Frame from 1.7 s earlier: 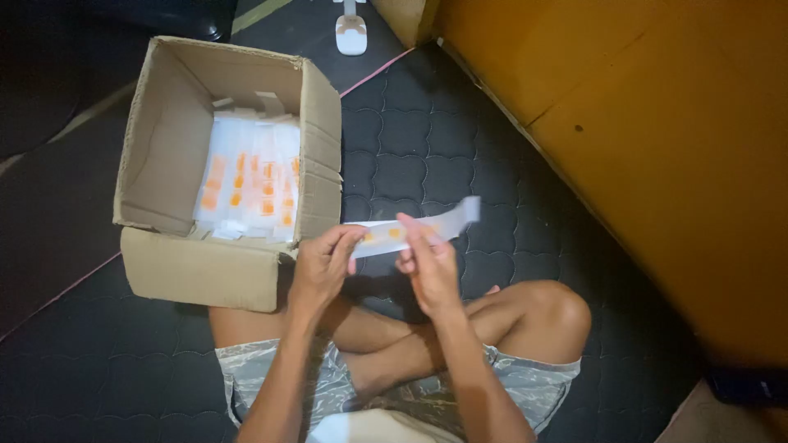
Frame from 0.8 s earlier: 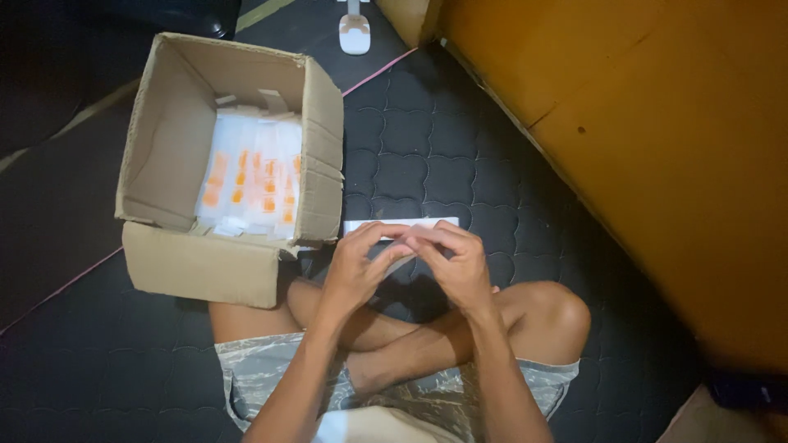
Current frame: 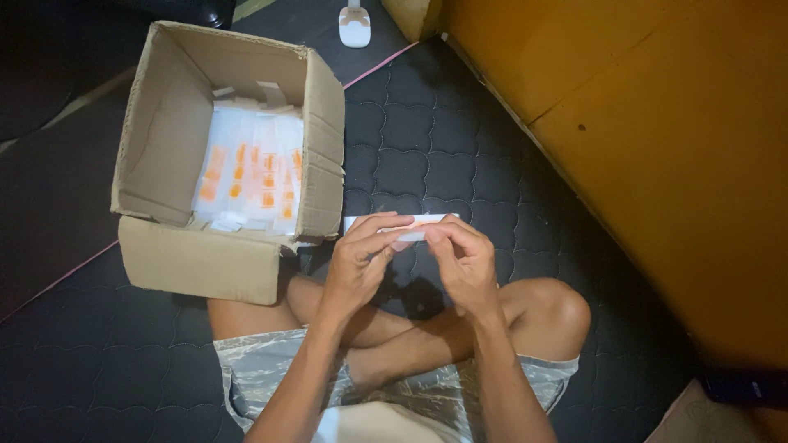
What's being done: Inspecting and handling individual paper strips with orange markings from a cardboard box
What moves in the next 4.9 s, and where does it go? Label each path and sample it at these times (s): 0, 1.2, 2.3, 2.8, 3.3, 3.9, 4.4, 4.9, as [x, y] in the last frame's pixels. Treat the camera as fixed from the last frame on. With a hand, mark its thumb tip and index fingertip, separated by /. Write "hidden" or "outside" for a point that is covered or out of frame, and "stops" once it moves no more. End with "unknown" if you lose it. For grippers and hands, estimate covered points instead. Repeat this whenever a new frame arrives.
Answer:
translucent strip with orange markings: [410, 231] [422, 236] [441, 244] [419, 234] [428, 230] [418, 279] [372, 238] [376, 226]
left hand: [405, 239]/[418, 237] [384, 265]/[389, 257] [387, 264]/[391, 238] [383, 256]/[389, 246] [386, 276]/[389, 267] [387, 234]/[397, 244] [312, 218]/[326, 244] [339, 247]/[352, 224]
right hand: [427, 227]/[415, 237] [458, 210]/[444, 197] [468, 216]/[472, 191] [405, 241]/[399, 232] [451, 213]/[441, 201] [391, 256]/[380, 250] [423, 248]/[419, 241] [429, 235]/[427, 223]

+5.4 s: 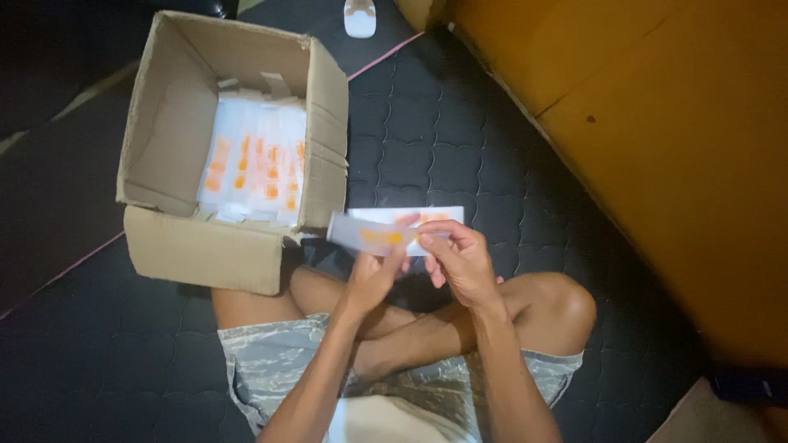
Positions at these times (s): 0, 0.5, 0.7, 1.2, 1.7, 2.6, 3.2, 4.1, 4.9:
translucent strip with orange markings: [392, 237] [388, 232] [386, 232] [385, 217] [401, 247] [395, 224] [402, 232] [400, 234] [406, 220]
left hand: [414, 239]/[415, 260] [332, 219]/[348, 207] [326, 221]/[341, 210] [324, 216]/[336, 207] [354, 231]/[369, 225] [348, 221]/[345, 188] [397, 230]/[400, 218] [357, 209]/[360, 198] [394, 231]/[403, 202]
right hand: [422, 238]/[419, 227] [465, 225]/[456, 218] [470, 222]/[454, 213] [478, 210]/[478, 195] [387, 242]/[381, 246] [440, 233]/[439, 204] [403, 237]/[396, 244] [426, 246]/[420, 226] [438, 218]/[442, 206]

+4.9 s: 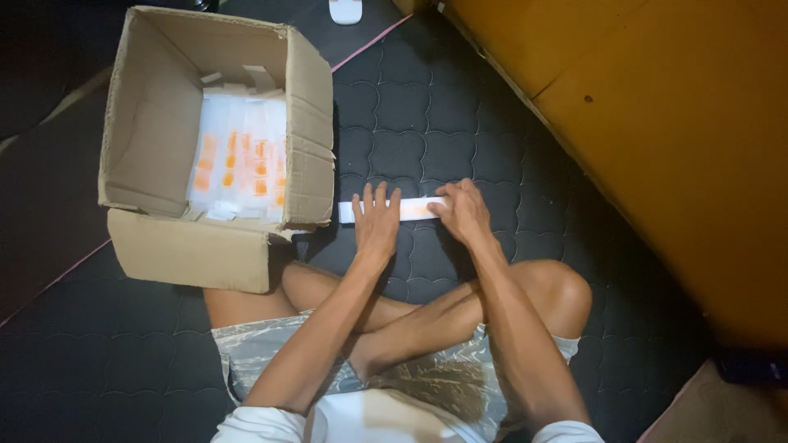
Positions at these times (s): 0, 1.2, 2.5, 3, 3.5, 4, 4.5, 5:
translucent strip with orange markings: hidden hidden hidden [288, 163] [261, 125] [406, 190] [419, 216] [416, 221]
open cardboard box: [218, 144] [218, 144] [223, 149] [220, 146] [203, 139] [221, 153] stops
left hand: [387, 221]/[395, 191] [380, 223]/[384, 206] [311, 206]/[292, 197] [303, 199]/[297, 200] [249, 164]/[262, 141] [334, 232]/[355, 220] [347, 233]/[355, 231] [421, 213]/[423, 213]
right hand: [432, 206]/[436, 194] [435, 231]/[428, 205] [325, 212]/[341, 161] [322, 212]/[336, 159] [297, 191]/[317, 149] [446, 179]/[427, 170] [457, 201]/[456, 206] [429, 217]/[427, 216]

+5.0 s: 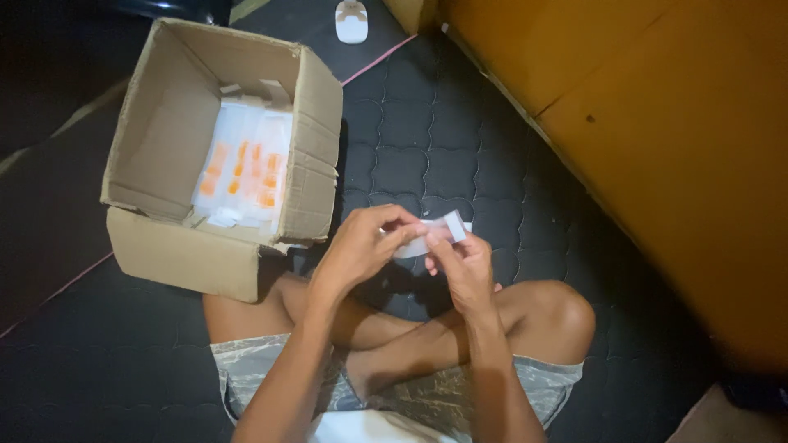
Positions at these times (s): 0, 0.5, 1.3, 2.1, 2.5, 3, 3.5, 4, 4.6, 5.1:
translucent strip with orange markings: [416, 240] [360, 257] [348, 263] [400, 252] [410, 240] [409, 232] [410, 227] [404, 233] [405, 231] [429, 227]
left hand: [421, 233]/[423, 233] [380, 237]/[381, 244] [373, 246]/[375, 253] [393, 251]/[395, 253] [357, 244]/[361, 241] [352, 227]/[341, 236] [360, 226]/[359, 225] [350, 229]/[347, 227] [413, 227]/[417, 206] [348, 219]/[361, 206]
right hand: [430, 236]/[427, 235] [417, 239]/[388, 269] [419, 242]/[411, 229] [436, 237]/[439, 237] [465, 223]/[467, 224] [465, 220]/[468, 223] [446, 225]/[440, 226] [435, 228]/[431, 218] [436, 227]/[433, 220] [458, 223]/[455, 214]

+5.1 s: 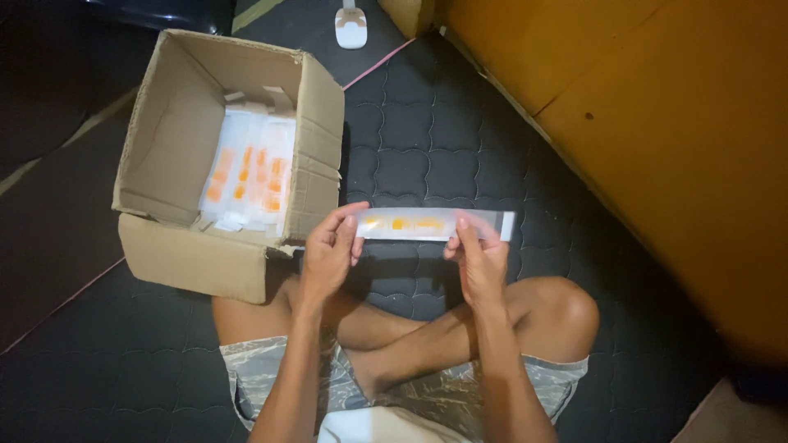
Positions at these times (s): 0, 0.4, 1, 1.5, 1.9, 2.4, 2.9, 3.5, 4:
translucent strip with orange markings: [432, 225] [451, 226] [444, 227] [411, 260] [370, 255] [370, 224] [356, 235] [359, 238] [349, 225]
left hand: [352, 219]/[365, 206] [365, 230]/[379, 216] [386, 266]/[395, 258] [390, 218]/[401, 235] [330, 199]/[357, 185] [305, 206]/[330, 185] [301, 191]/[338, 182] [303, 199]/[336, 181] [319, 212]/[335, 196]
right hand: [460, 222]/[457, 213] [393, 230]/[397, 213] [484, 193]/[475, 186] [392, 226]/[395, 252] [387, 269]/[386, 285] [438, 246]/[434, 236] [402, 288]/[396, 272] [373, 243]/[369, 248] [425, 237]/[423, 233]

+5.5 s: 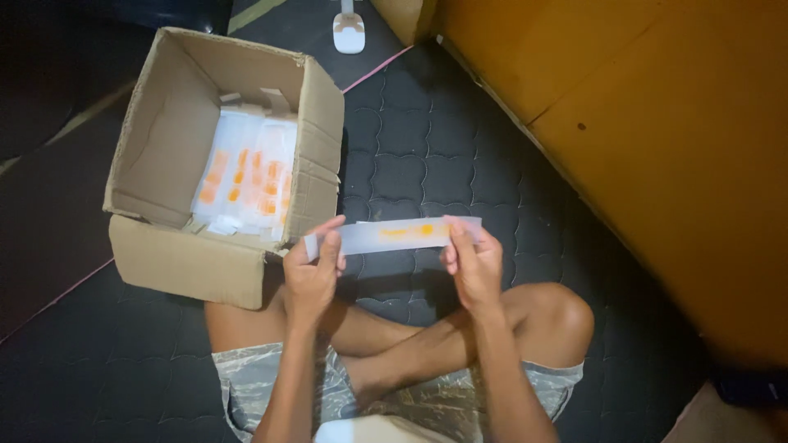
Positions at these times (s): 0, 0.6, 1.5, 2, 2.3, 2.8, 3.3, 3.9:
translucent strip with orange markings: [392, 235] [403, 229] [403, 233] [407, 229] [412, 243] [402, 235] [389, 236] [372, 233]
left hand: [336, 234]/[342, 221] [433, 227]/[426, 189] [355, 224]/[362, 221] [355, 222]/[365, 220] [361, 237]/[369, 236] [338, 237]/[316, 194] [348, 229]/[360, 221] [398, 227]/[405, 215]
right hand: [454, 225]/[444, 218] [464, 225]/[451, 213] [484, 222]/[468, 210] [429, 251]/[392, 237] [396, 234]/[392, 214] [462, 232]/[453, 226] [469, 231]/[457, 227] [451, 232]/[443, 221]

